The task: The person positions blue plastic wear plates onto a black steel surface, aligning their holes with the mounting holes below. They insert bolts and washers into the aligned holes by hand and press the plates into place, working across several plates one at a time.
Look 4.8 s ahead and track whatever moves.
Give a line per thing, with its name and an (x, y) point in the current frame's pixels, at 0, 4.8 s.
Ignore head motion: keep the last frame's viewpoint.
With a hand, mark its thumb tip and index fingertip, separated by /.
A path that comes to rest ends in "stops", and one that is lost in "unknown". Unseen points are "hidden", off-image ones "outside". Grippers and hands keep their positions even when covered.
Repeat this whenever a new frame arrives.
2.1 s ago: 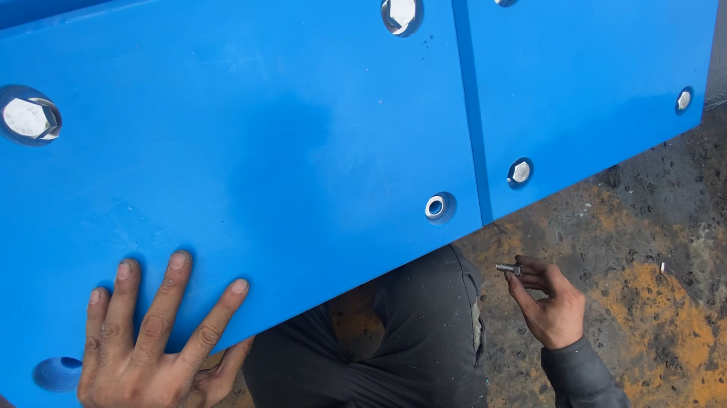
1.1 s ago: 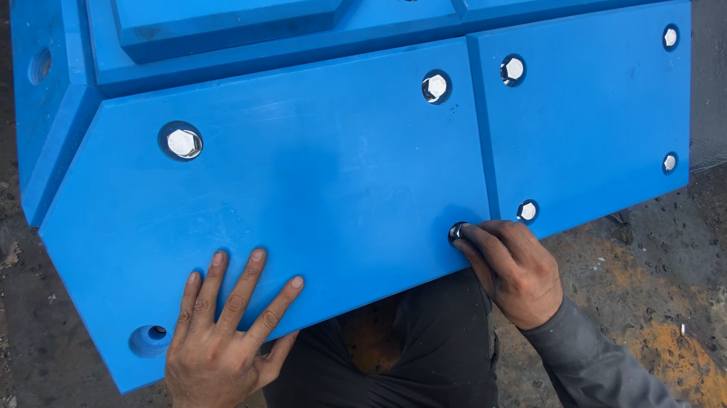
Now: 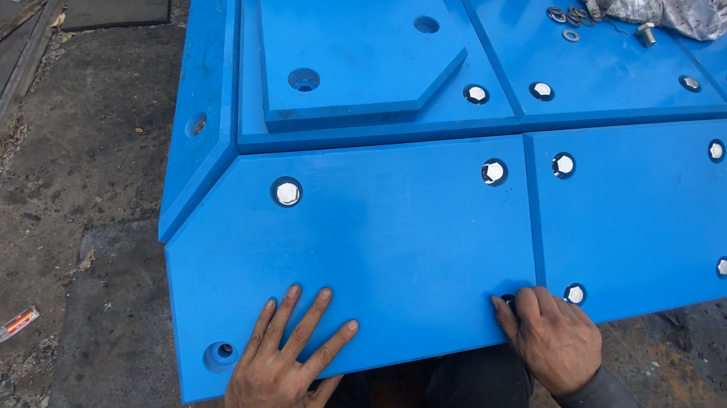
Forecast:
left hand: (349, 382)/(352, 329) (353, 363)/(358, 326)

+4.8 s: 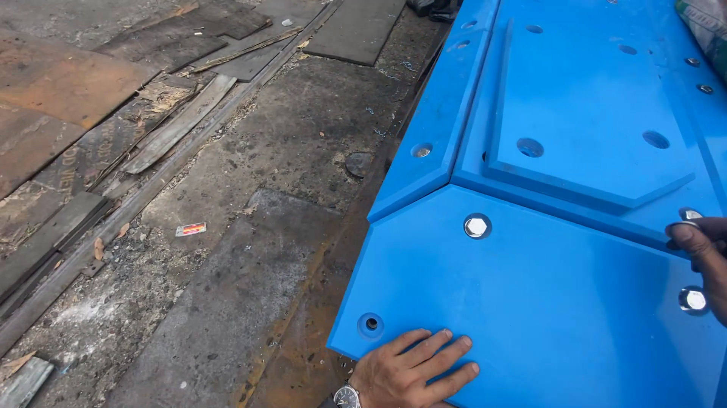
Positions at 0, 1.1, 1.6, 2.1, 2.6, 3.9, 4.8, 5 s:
silver hex bolt: hidden (461, 351) (420, 329) (392, 323) (386, 318) hidden hidden hidden
left hand: (461, 394)/(477, 363) (380, 311)/(383, 300) (393, 357)/(356, 301) (394, 359)/(354, 306) (394, 360)/(353, 304) (386, 347)/(353, 295) stops

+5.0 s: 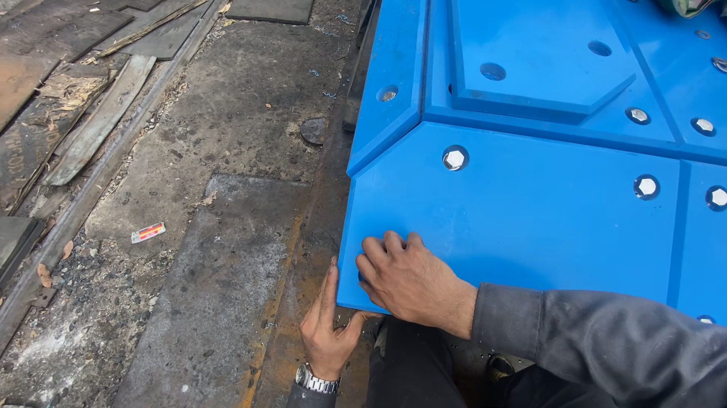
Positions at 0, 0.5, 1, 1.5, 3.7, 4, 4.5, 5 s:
blue plastic plate with cut corner: (534, 51) (534, 51) (534, 51) (534, 51) (534, 51) (534, 51) (517, 76) (547, 154)
right hand: (363, 290)/(386, 271) (365, 300)/(370, 271) (371, 299)/(378, 277) (366, 291)/(378, 274) outside outside outside outside

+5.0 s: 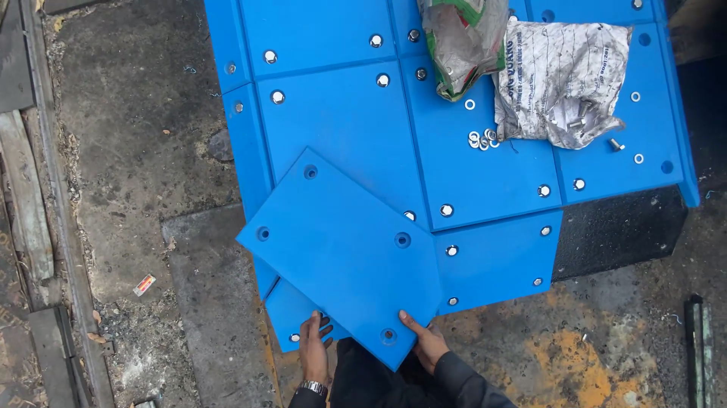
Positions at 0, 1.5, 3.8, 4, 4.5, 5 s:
blue plastic plate with cut corner: (343, 256) (595, 277) (547, 204) (548, 204) (507, 200) (505, 201)
left hand: (315, 311)/(316, 313) (565, 275)/(541, 280) (528, 260)/(520, 252) (522, 258)/(516, 250) (415, 261)/(415, 251) (403, 260)/(400, 247)
right hand: (407, 311)/(410, 305) (665, 303)/(665, 295) (601, 217)/(593, 207) (604, 220)/(598, 209) (614, 217)/(602, 207) (614, 218)/(601, 208)

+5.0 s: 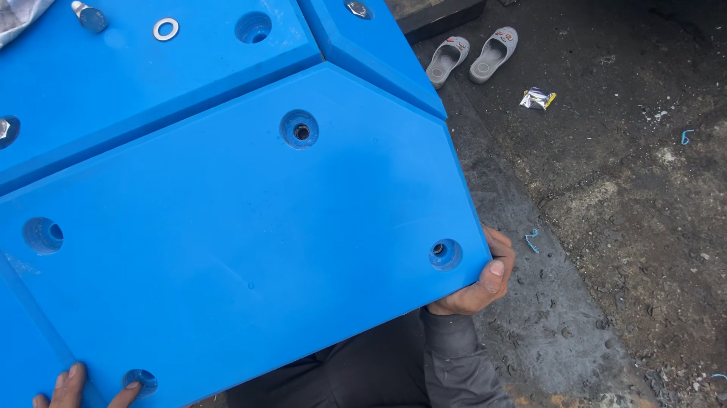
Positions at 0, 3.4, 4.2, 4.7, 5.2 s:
blue plastic plate with cut corner: (250, 244) (216, 224) stops
flat steel washer: hidden hidden outside outside (98, 73)
right hand: (496, 260)/(472, 231) outside outside outside (2, 89)/(23, 65)

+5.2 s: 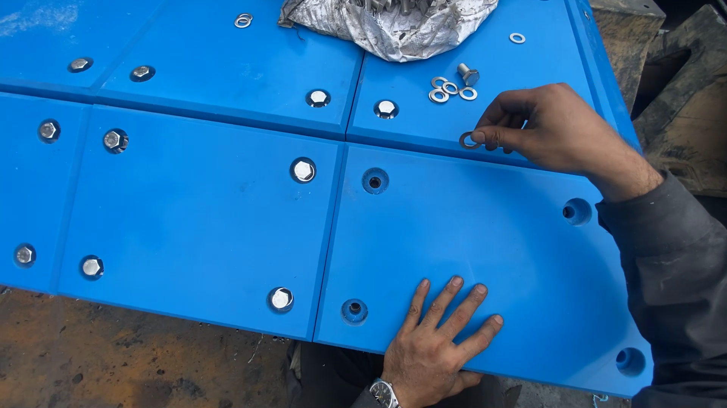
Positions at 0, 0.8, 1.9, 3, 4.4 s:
flat steel washer: (469, 139) (379, 178) hidden hidden hidden
silver hex bolt: (467, 74) (466, 76) (364, 189) (370, 185) (363, 182)
right hand: (474, 137)/(479, 129) (472, 80)/(485, 76) (381, 191)/(370, 178) (381, 186)/(395, 175) (372, 183)/(401, 174)

